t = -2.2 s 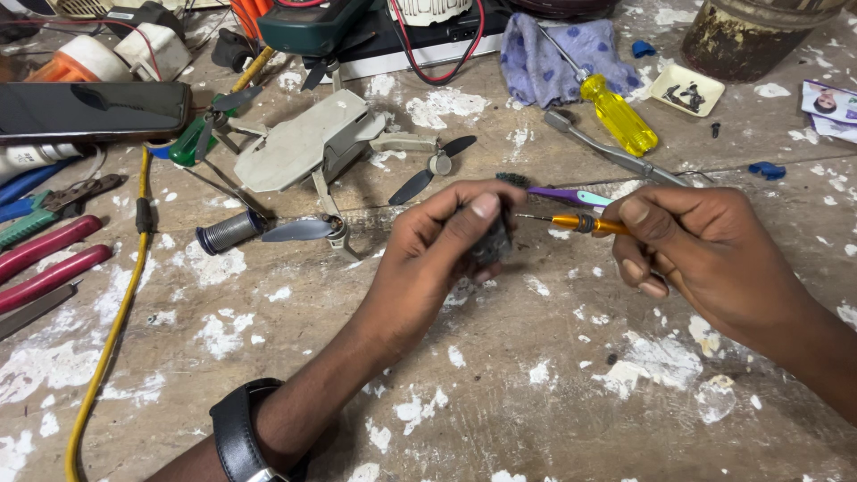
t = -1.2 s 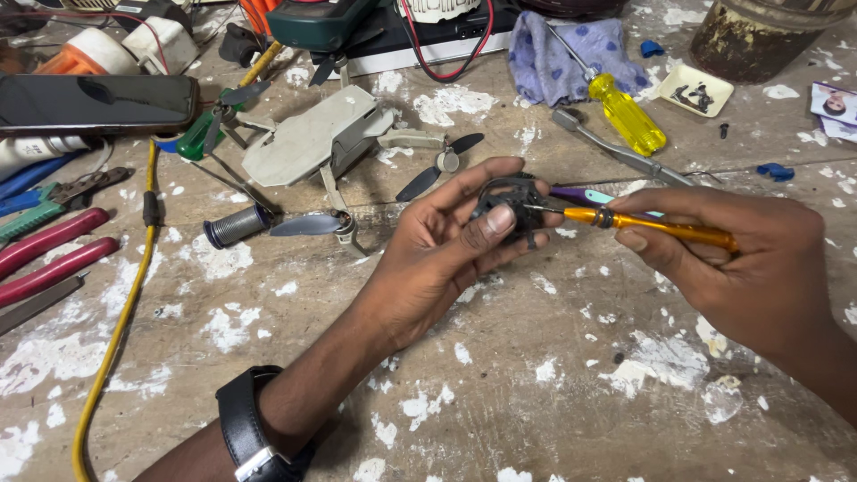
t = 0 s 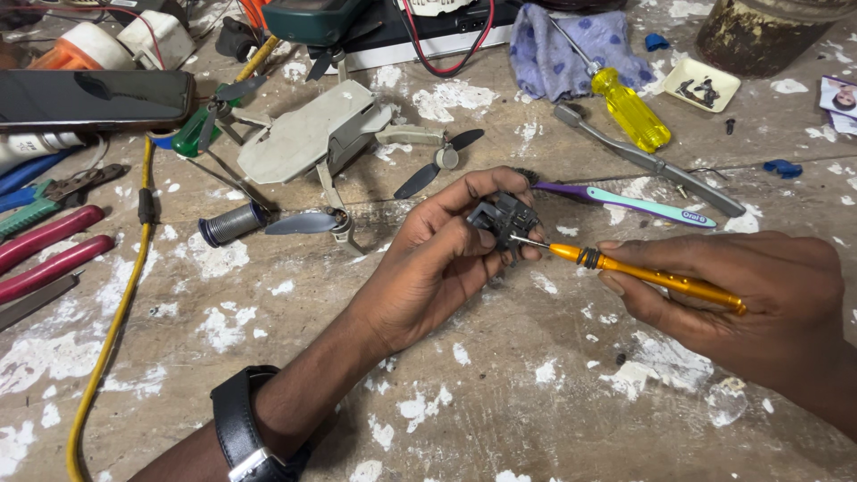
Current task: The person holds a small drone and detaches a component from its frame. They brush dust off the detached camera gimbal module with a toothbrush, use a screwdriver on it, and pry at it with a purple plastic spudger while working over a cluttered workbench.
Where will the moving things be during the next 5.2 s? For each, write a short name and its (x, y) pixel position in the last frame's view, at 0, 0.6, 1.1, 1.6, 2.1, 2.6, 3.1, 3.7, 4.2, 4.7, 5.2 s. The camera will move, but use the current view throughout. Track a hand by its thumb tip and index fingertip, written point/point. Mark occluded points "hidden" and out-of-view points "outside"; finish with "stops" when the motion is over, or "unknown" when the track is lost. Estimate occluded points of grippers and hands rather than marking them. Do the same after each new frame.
dark gray camera gimbal module: (503, 220) (495, 217) (494, 222) (488, 223) (487, 217) (496, 216) (502, 202) (485, 212) (477, 216) stops
orange precision screwdriver: (632, 272) (605, 265) (549, 240) (554, 238) (518, 229) (559, 241) (558, 227) (537, 232) (516, 231) (510, 231) (506, 228)
left hand: (485, 242)/(524, 187) (479, 208)/(506, 188) (483, 203)/(508, 195) (479, 201)/(501, 195) (477, 198)/(498, 191) (486, 194)/(506, 188) (494, 183)/(508, 175) (457, 162)/(501, 194) (450, 173)/(487, 196) stops
right hand: (622, 293)/(620, 255) (604, 292)/(593, 242) (560, 248)/(569, 278) (544, 250)/(545, 246) (618, 261)/(560, 222) (585, 235)/(542, 212) (582, 244)/(542, 191) (565, 229)/(580, 267) (525, 238)/(546, 275) (513, 244)/(553, 264) (598, 252)/(559, 218)

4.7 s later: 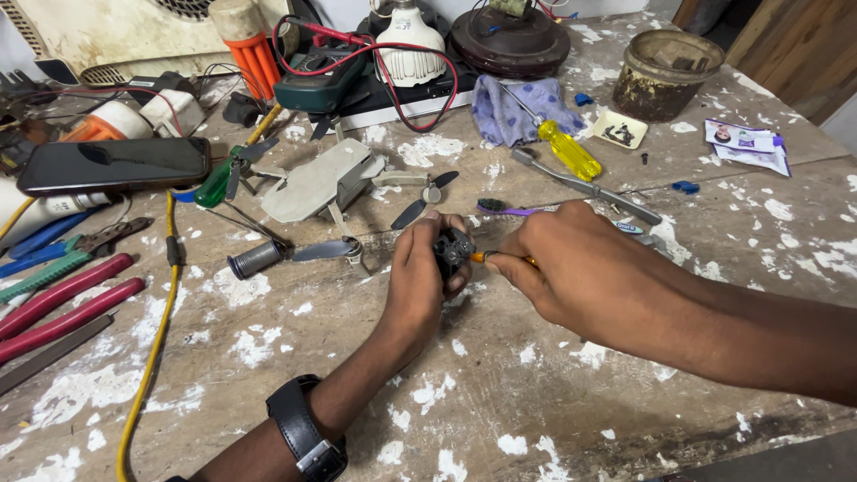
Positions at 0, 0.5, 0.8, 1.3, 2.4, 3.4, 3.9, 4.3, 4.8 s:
dark gray camera gimbal module: (453, 250) (456, 250) (458, 249) (461, 249) (477, 245) (471, 239) (466, 241) (475, 242) (476, 231)
orange precision screwdriver: (483, 257) (480, 256) (480, 256) (485, 268) (497, 204) (511, 211) (509, 217) stops
left hand: (429, 216)/(461, 234) (432, 216)/(466, 234) (436, 215)/(467, 235) (439, 212)/(470, 231) (461, 238)/(486, 205) (477, 263)/(472, 228) (471, 266)/(469, 223) (472, 266)/(469, 225) (466, 248)/(468, 222)
right hand: (487, 267)/(522, 282) (557, 270)/(523, 245) (549, 256)/(497, 226) (552, 281)/(506, 256) (513, 254)/(475, 222) (504, 261)/(493, 223) (498, 264)/(490, 242) (502, 259)/(490, 231) (501, 245)/(480, 225)

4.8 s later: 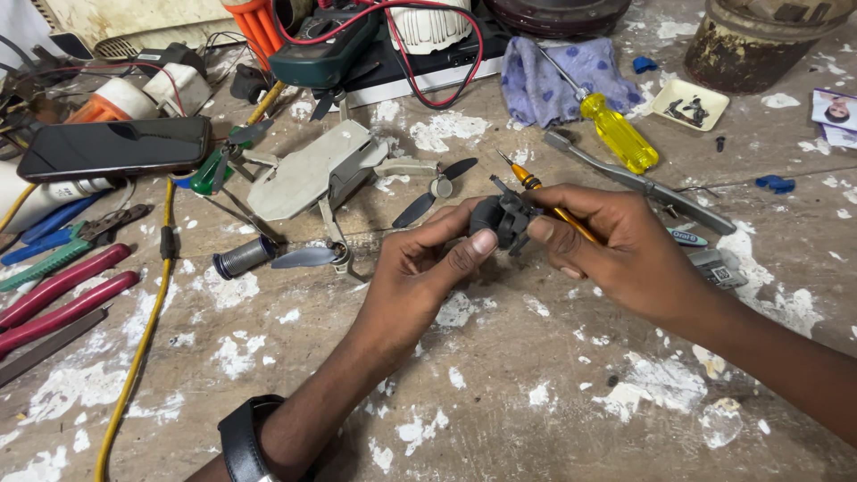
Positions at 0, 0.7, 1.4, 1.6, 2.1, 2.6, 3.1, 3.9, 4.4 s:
dark gray camera gimbal module: (505, 218) (515, 218) (520, 218) (519, 221) (520, 221) (518, 225) (516, 223) (506, 268) (501, 265)
orange precision screwdriver: (552, 206) (518, 184) (561, 239) (558, 239) (571, 248) (580, 259) (571, 258) (573, 147) (594, 187)
left hand: (490, 241)/(497, 207) (476, 232)/(485, 219) (482, 237)/(492, 217) (483, 244)/(484, 207) (484, 237)/(491, 218) (496, 257)/(494, 212) (497, 257)/(495, 215) (512, 290)/(513, 251) (498, 289)/(498, 255)
right hand: (534, 236)/(511, 211) (548, 219)/(516, 219) (563, 206)/(535, 239) (561, 213)/(534, 241) (564, 211)/(539, 239) (561, 213)/(533, 244) (559, 218)/(528, 246) (587, 195)/(561, 173) (573, 209)/(571, 178)

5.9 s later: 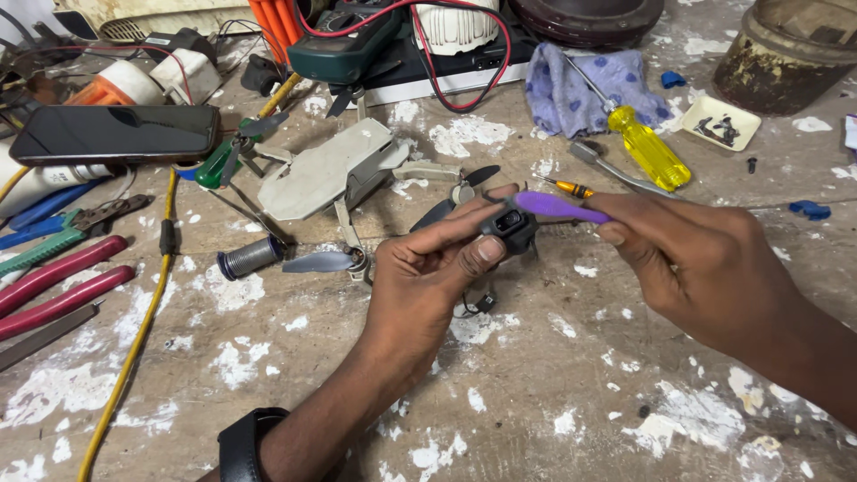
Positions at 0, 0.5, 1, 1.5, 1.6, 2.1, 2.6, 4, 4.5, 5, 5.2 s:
purple and mint toothbrush: (600, 217) (580, 226) (591, 218) (580, 231) (597, 205) (604, 208) (596, 216) (590, 212) (593, 217) (599, 227) (601, 226)
left hand: (499, 250)/(503, 204) (493, 239)/(502, 199) (498, 236)/(504, 192) (494, 237)/(506, 196) (492, 234)/(503, 190) (496, 236)/(512, 192) (500, 248)/(517, 204) (491, 241)/(495, 201) (499, 234)/(507, 195) (494, 224)/(508, 200) (487, 223)/(504, 222)
right hand: (611, 238)/(586, 198) (598, 240)/(581, 201) (594, 238)/(585, 198) (585, 238)/(577, 206) (597, 224)/(598, 196) (613, 231)/(606, 197) (600, 236)/(593, 209) (601, 230)/(600, 205) (597, 234)/(597, 212) (607, 255)/(605, 217) (614, 247)/(597, 213)

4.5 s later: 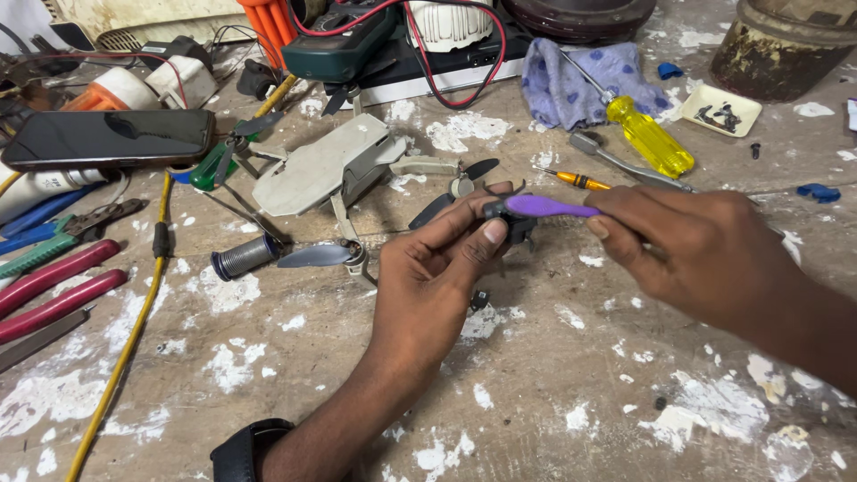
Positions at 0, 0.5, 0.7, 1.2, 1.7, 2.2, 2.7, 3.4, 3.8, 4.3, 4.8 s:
dark gray camera gimbal module: (510, 222) (511, 211) (510, 209) (518, 211) (530, 230) (519, 227) (513, 220) (517, 229) (550, 240) stops
purple and mint toothbrush: (593, 212) (600, 222) (602, 220) (594, 228) (626, 211) (621, 205) (584, 242) (625, 199) (610, 232) (592, 229) (590, 230)
left hand: (499, 231)/(506, 193) (494, 221)/(507, 197) (486, 220)/(504, 221) (491, 220)/(513, 234) (497, 226)/(523, 216) (489, 221)/(512, 224) (485, 208)/(513, 208) (480, 226)/(502, 237) (529, 255)/(547, 242) (530, 264)/(547, 251) (517, 248)/(539, 266)
right hand: (599, 231)/(597, 208) (609, 252)/(605, 213) (616, 244)/(597, 209) (598, 243)/(582, 202) (624, 232)/(624, 202) (627, 235)/(626, 196) (602, 266)/(589, 225) (600, 229)/(598, 217) (582, 271)/(578, 234) (572, 272)/(558, 238) (573, 274)/(550, 224)

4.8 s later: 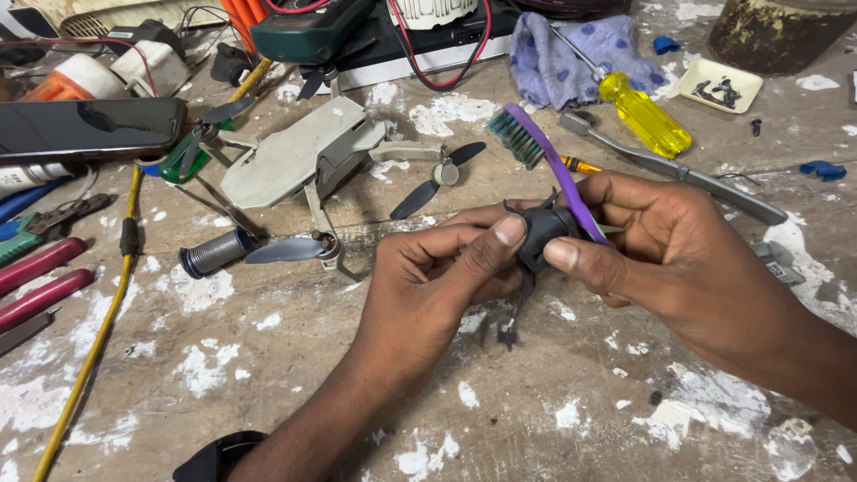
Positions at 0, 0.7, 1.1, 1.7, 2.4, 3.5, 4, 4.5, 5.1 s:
dark gray camera gimbal module: (544, 232) (531, 239) (543, 234) (545, 227) (520, 211) (504, 215) (501, 208) (497, 207) (505, 208)
purple and mint toothbrush: (583, 214) (576, 215) (584, 205) (589, 198) (580, 183) (647, 179) (659, 157) (654, 154) (648, 155)
left hand: (506, 234)/(530, 253) (488, 218)/(527, 214) (513, 254)/(517, 214) (525, 270)/(526, 227) (478, 207)/(499, 194) (471, 214)/(491, 207) (470, 212)/(489, 209) (469, 209)/(487, 216) (472, 208)/(490, 216)
right hand: (566, 260)/(542, 209) (565, 249)/(541, 223) (573, 235)/(555, 225) (578, 235)/(558, 205) (583, 210)/(568, 210) (588, 222)/(576, 203) (606, 190)/(590, 185) (613, 180)/(588, 175) (604, 205)/(588, 183)

